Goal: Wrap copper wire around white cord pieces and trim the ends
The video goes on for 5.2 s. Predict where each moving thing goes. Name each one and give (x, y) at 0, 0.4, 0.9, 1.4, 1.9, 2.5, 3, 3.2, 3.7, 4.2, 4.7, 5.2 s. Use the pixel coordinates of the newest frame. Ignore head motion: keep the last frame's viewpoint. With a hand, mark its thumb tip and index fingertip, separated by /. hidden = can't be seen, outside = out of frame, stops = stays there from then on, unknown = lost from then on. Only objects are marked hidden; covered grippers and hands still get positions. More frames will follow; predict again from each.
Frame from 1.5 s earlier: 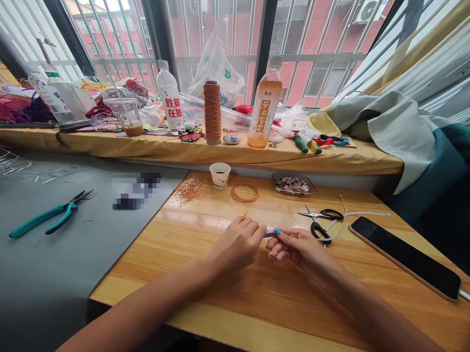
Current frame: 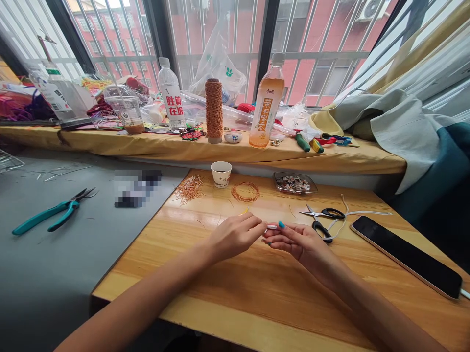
white cord piece: (272, 227) (271, 230) (272, 227) (273, 227) (272, 229) (272, 229) (275, 230) (277, 228) (274, 227) (280, 222) (276, 221) (278, 228)
left hand: (261, 230)/(263, 230) (263, 235)/(264, 233) (263, 228)/(266, 227) (265, 227)/(266, 229) (264, 231)/(269, 232) (266, 230)/(269, 231) (270, 231)/(271, 231) (274, 236)/(273, 227) (270, 225)/(273, 242) (278, 221)/(282, 216) (275, 213)/(280, 218) (275, 220)/(279, 225)
right hand: (276, 224)/(267, 228) (274, 231)/(266, 234) (277, 224)/(274, 238) (279, 224)/(273, 239) (275, 227)/(276, 243) (275, 226)/(274, 241) (279, 227)/(279, 243) (281, 224)/(282, 241) (278, 227)/(266, 220) (283, 226)/(277, 238) (283, 230)/(271, 230) (287, 236)/(270, 230)

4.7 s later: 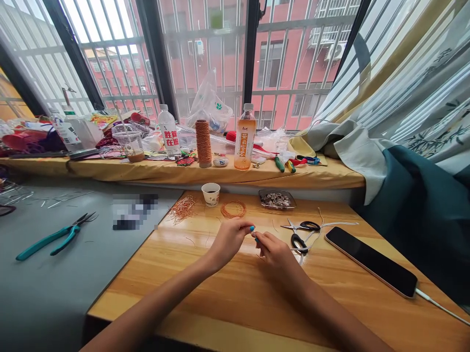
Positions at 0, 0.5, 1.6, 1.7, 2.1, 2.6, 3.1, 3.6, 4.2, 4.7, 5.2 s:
white cord piece: (253, 234) (256, 240) (265, 243) (265, 242) (263, 245) (264, 250) (264, 245) (261, 253) (253, 246) (252, 241) (251, 238)
thin copper wire strand: hidden hidden (246, 211) (246, 210) (247, 219) (248, 231) (250, 245) hidden hidden hidden hidden
left hand: (251, 227)/(257, 231) (252, 232)/(257, 238) (229, 186)/(231, 189) (230, 184)/(232, 186) (226, 139)/(225, 140) (253, 229)/(251, 232) (239, 251)/(242, 255) (251, 241)/(254, 238) (248, 239)/(254, 240) (245, 236)/(250, 238) (252, 240)/(251, 232)
right hand: (260, 241)/(250, 242) (265, 247)/(250, 242) (259, 237)/(260, 240) (259, 237)/(260, 240) (257, 238)/(254, 245) (255, 240)/(252, 249) (259, 236)/(252, 238) (255, 239)/(252, 250) (251, 246)/(252, 258) (253, 242)/(250, 249) (255, 242)/(248, 245)

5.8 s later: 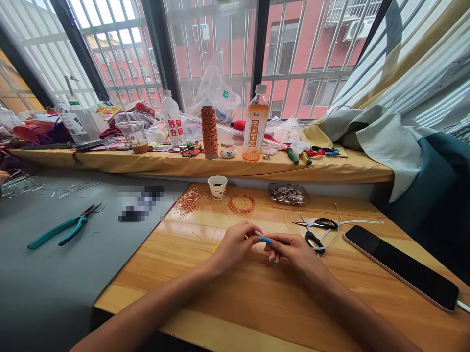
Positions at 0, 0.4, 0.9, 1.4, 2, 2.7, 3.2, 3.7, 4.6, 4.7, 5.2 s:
white cord piece: (263, 238) (272, 248) (267, 243) (259, 246) (266, 243) (270, 244) (258, 251) (268, 249) (282, 248) (265, 229) (274, 248)
thin copper wire strand: hidden (257, 246) (258, 240) (259, 235) (274, 229) (279, 223) (261, 236) (273, 225) (259, 232) (257, 233) hidden
left hand: (261, 236)/(263, 237) (262, 240)/(261, 243) (262, 246)/(265, 246) (254, 239)/(253, 242) (257, 245)/(262, 250) (264, 245)/(266, 251) (251, 240)/(254, 247) (262, 248)/(264, 250) (257, 240)/(263, 241) (247, 225)/(251, 226) (253, 238)/(259, 241)
right hand: (266, 242)/(262, 246) (265, 235)/(267, 254) (267, 235)/(268, 245) (261, 244)/(257, 255) (267, 234)/(269, 249) (269, 232)/(272, 247) (261, 244)/(263, 258) (264, 238)/(271, 253) (265, 228)/(267, 241) (262, 237)/(262, 249) (252, 235)/(257, 250)

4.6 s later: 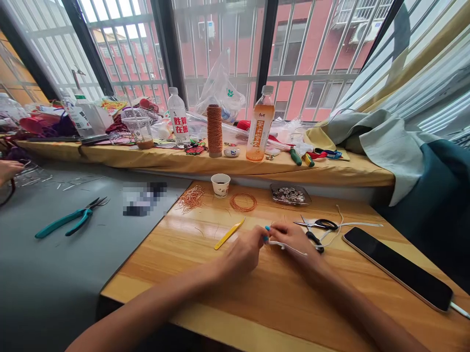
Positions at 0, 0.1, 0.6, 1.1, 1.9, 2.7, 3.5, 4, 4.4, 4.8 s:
white cord piece: (283, 245) (267, 226) (276, 245) (271, 231) (245, 223) (247, 233) (251, 223) (251, 227) (251, 224) (255, 220)
thin copper wire strand: (261, 229) (259, 230) hidden hidden (240, 229) hidden hidden hidden hidden (258, 227)
left hand: (259, 237)/(265, 238) (249, 222)/(254, 223) (256, 234)/(261, 237) (254, 240)/(263, 243) (237, 210)/(240, 215) (244, 213)/(246, 219) (243, 212)/(244, 220) (244, 218)/(246, 223) (246, 214)/(244, 220) (240, 210)/(240, 216)
right hand: (267, 225)/(269, 238) (264, 234)/(263, 245) (254, 231)/(259, 246) (265, 218)/(267, 230) (243, 244)/(244, 253) (242, 241)/(241, 250) (253, 227)/(245, 222) (261, 231)/(253, 228) (253, 231)/(252, 235) (271, 231)/(268, 220)

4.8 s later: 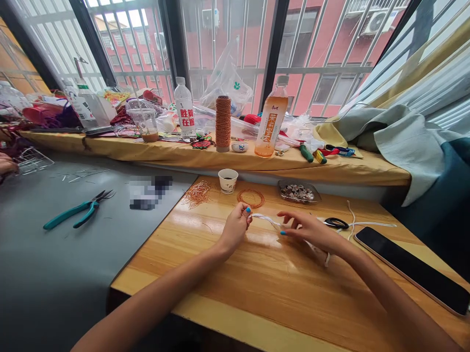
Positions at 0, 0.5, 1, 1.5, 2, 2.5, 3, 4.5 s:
white cord piece: (266, 218) (261, 223) (260, 227) (261, 220) (258, 218) (259, 212) (260, 222) (274, 238)
thin copper wire strand: (269, 225) (265, 224) (261, 223) (257, 222) (252, 223) (248, 223) hidden hidden
left hand: (251, 208)/(250, 214) (255, 214)/(256, 220) (249, 223)/(257, 220) (249, 206)/(251, 211) (251, 208)/(251, 210) (247, 202)/(248, 207) (249, 206)/(252, 210) (264, 229)/(271, 227)
right hand: (282, 229)/(278, 218) (270, 226)/(264, 227) (273, 233)/(267, 238) (261, 231)/(258, 237) (255, 243)/(249, 246) (251, 241)/(251, 246) (264, 225)/(262, 233) (268, 219)/(272, 228)

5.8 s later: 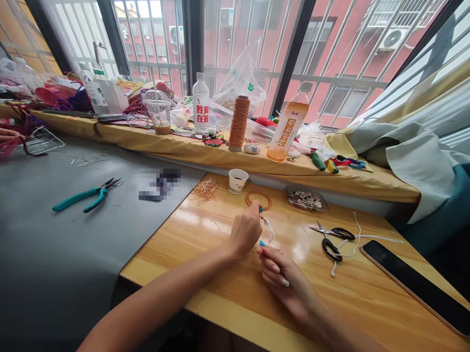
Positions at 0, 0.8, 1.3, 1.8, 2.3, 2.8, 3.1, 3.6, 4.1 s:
white cord piece: (269, 228) (266, 222) (267, 235) (269, 234) (271, 232) (269, 225) (255, 208) (265, 216) (263, 215)
thin copper wire strand: (261, 232) hidden hidden (261, 223) (256, 225) (250, 227) (246, 228) (255, 221) (264, 214)
right hand: (264, 244)/(258, 252) (271, 229)/(269, 228) (274, 238)/(272, 246) (266, 237)/(261, 241) (275, 223)/(268, 226) (261, 229)/(263, 240) (256, 248)/(251, 254) (273, 222)/(261, 217) (283, 230)/(270, 227)

